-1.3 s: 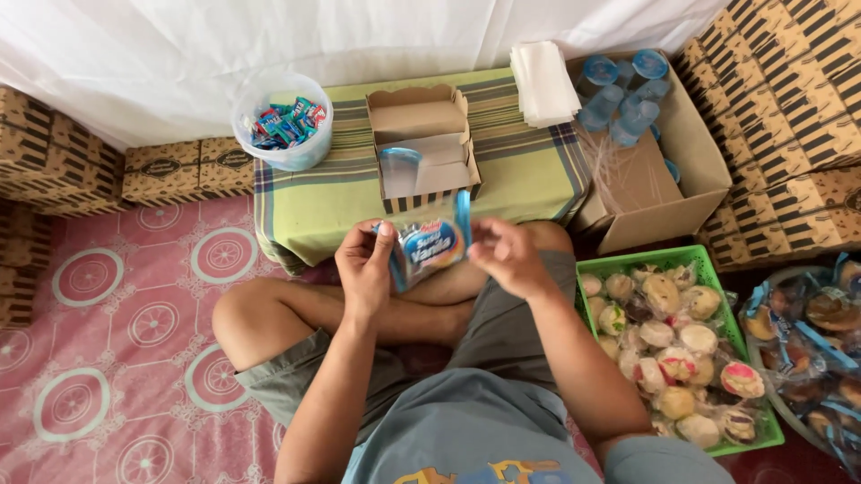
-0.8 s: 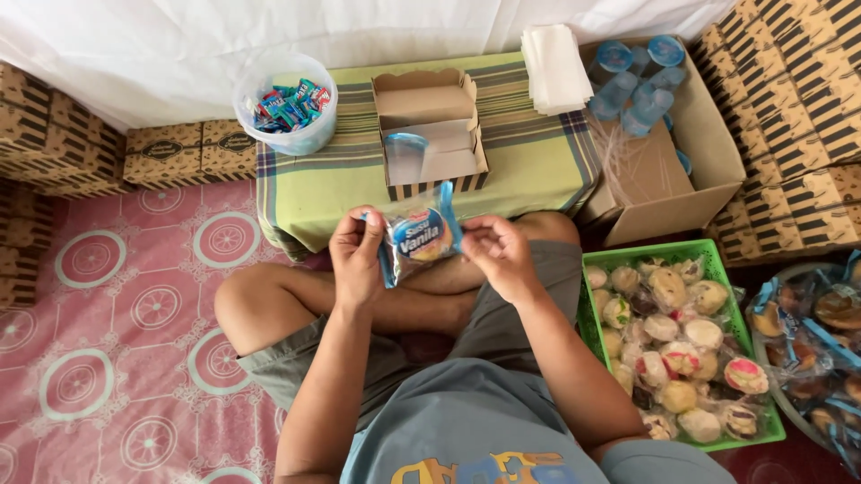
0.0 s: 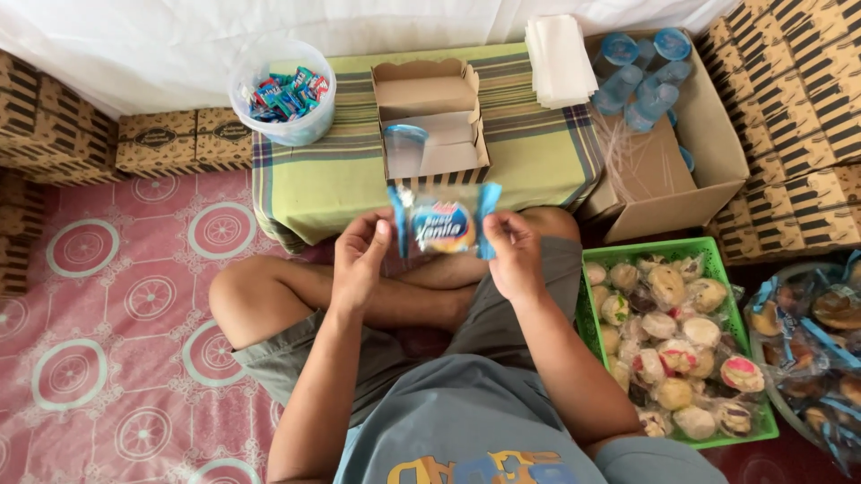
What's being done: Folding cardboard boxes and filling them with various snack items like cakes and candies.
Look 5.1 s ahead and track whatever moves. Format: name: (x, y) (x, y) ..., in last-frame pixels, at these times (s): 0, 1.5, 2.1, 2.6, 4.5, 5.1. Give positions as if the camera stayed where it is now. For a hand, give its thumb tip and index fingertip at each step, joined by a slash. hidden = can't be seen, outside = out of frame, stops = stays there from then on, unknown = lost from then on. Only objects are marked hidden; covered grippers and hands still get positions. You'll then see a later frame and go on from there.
blue Susu Vanila bread packet: (441, 225) (438, 253) (435, 250) (426, 242) (477, 162) (467, 206)
left hand: (390, 222)/(394, 224) (389, 232)/(389, 237) (402, 247)/(401, 243) (390, 241)/(390, 239) unknown
right hand: (482, 213)/(479, 224) (482, 222)/(490, 235) (472, 215)/(474, 229) (469, 246)/(467, 237) (526, 176)/(523, 168) (521, 219)/(515, 209)

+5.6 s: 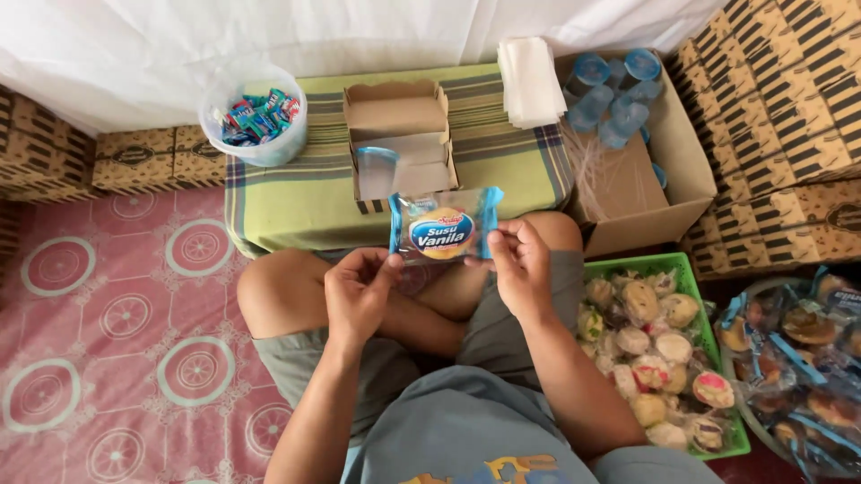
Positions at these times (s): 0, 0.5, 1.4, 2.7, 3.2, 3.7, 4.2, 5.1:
blue Susu Vanila bread packet: (443, 229) (443, 237) (445, 269) (444, 245) (440, 216) (414, 153) (413, 159) (415, 162)
left hand: (397, 259)/(393, 262) (408, 262)/(403, 256) (396, 250)/(397, 254) (404, 242)/(399, 233) (410, 230)/(393, 205) (384, 164)/(366, 134) (387, 168)/(373, 138) (396, 182)/(397, 148)
right hand: (496, 234)/(491, 229) (485, 239)/(485, 233) (491, 244)/(500, 251) (482, 211)/(484, 220) (472, 189)/(476, 194) (442, 129)/(452, 130) (436, 139)/(448, 137) (433, 153)/(439, 129)

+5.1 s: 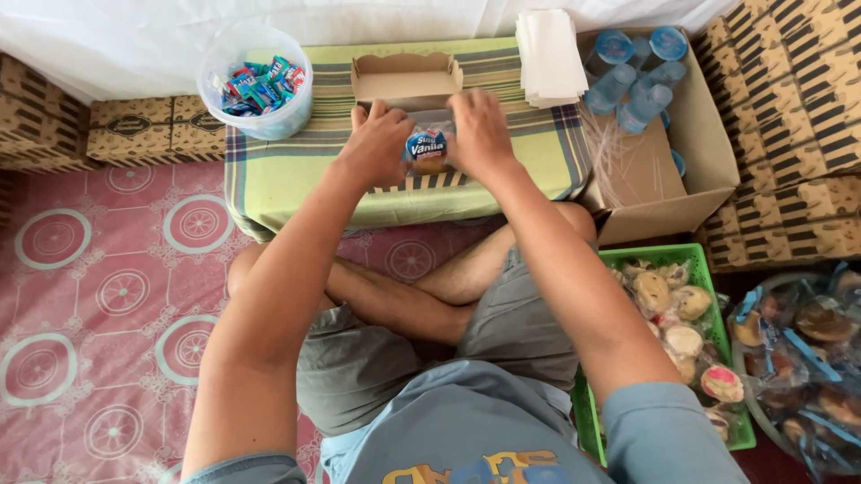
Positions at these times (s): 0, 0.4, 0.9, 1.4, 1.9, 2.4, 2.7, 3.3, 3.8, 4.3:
left hand: (407, 167)/(410, 131) (415, 166)/(411, 129) (404, 173)/(393, 137) (403, 174)/(383, 144) (405, 176)/(378, 144) (404, 169)/(376, 146) (405, 162)/(388, 135) (411, 175)/(400, 142) (428, 166)/(401, 147) (431, 167)/(402, 149)
right hand: (447, 137)/(455, 113) (452, 161)/(439, 132) (461, 155)/(438, 127) (460, 155)/(418, 142) (456, 162)/(411, 140) (459, 159)/(411, 135) (459, 157)/(418, 123) (456, 162)/(439, 134) (464, 163)/(460, 129) (464, 162)/(454, 123)

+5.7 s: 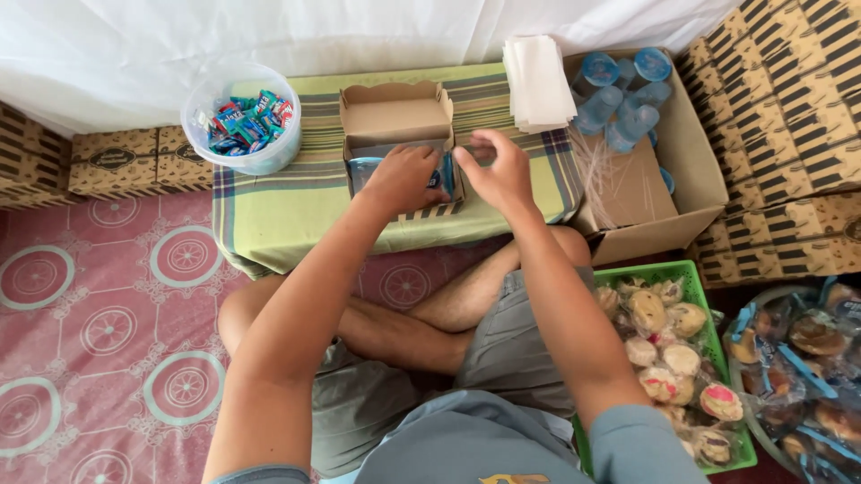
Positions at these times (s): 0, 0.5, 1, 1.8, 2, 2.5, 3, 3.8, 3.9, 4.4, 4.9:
small white cake in clear wrapper: (681, 359) (681, 359) (681, 359) (697, 361) (710, 337) (451, 317) (440, 321) (449, 321) (451, 319) (440, 310) (435, 305)
left hand: (441, 200)/(432, 159) (428, 177)/(429, 150) (373, 299)/(353, 291) (396, 314)/(370, 301) (414, 320)/(404, 301) (458, 322)/(456, 302) (430, 312)/(436, 295) (428, 312)/(435, 310) (428, 310)/(435, 309) (412, 305)/(418, 303) (402, 303)/(409, 301)
right hand: (455, 151)/(474, 135) (569, 246)/(584, 232) (742, 363)/(763, 358) (695, 362)/(715, 358) (699, 349)/(729, 340) (474, 335)/(480, 321) (458, 322)/(457, 307) (466, 311)/(463, 308) (471, 308)/(466, 307) (458, 313)/(456, 304) (461, 312)/(463, 299)

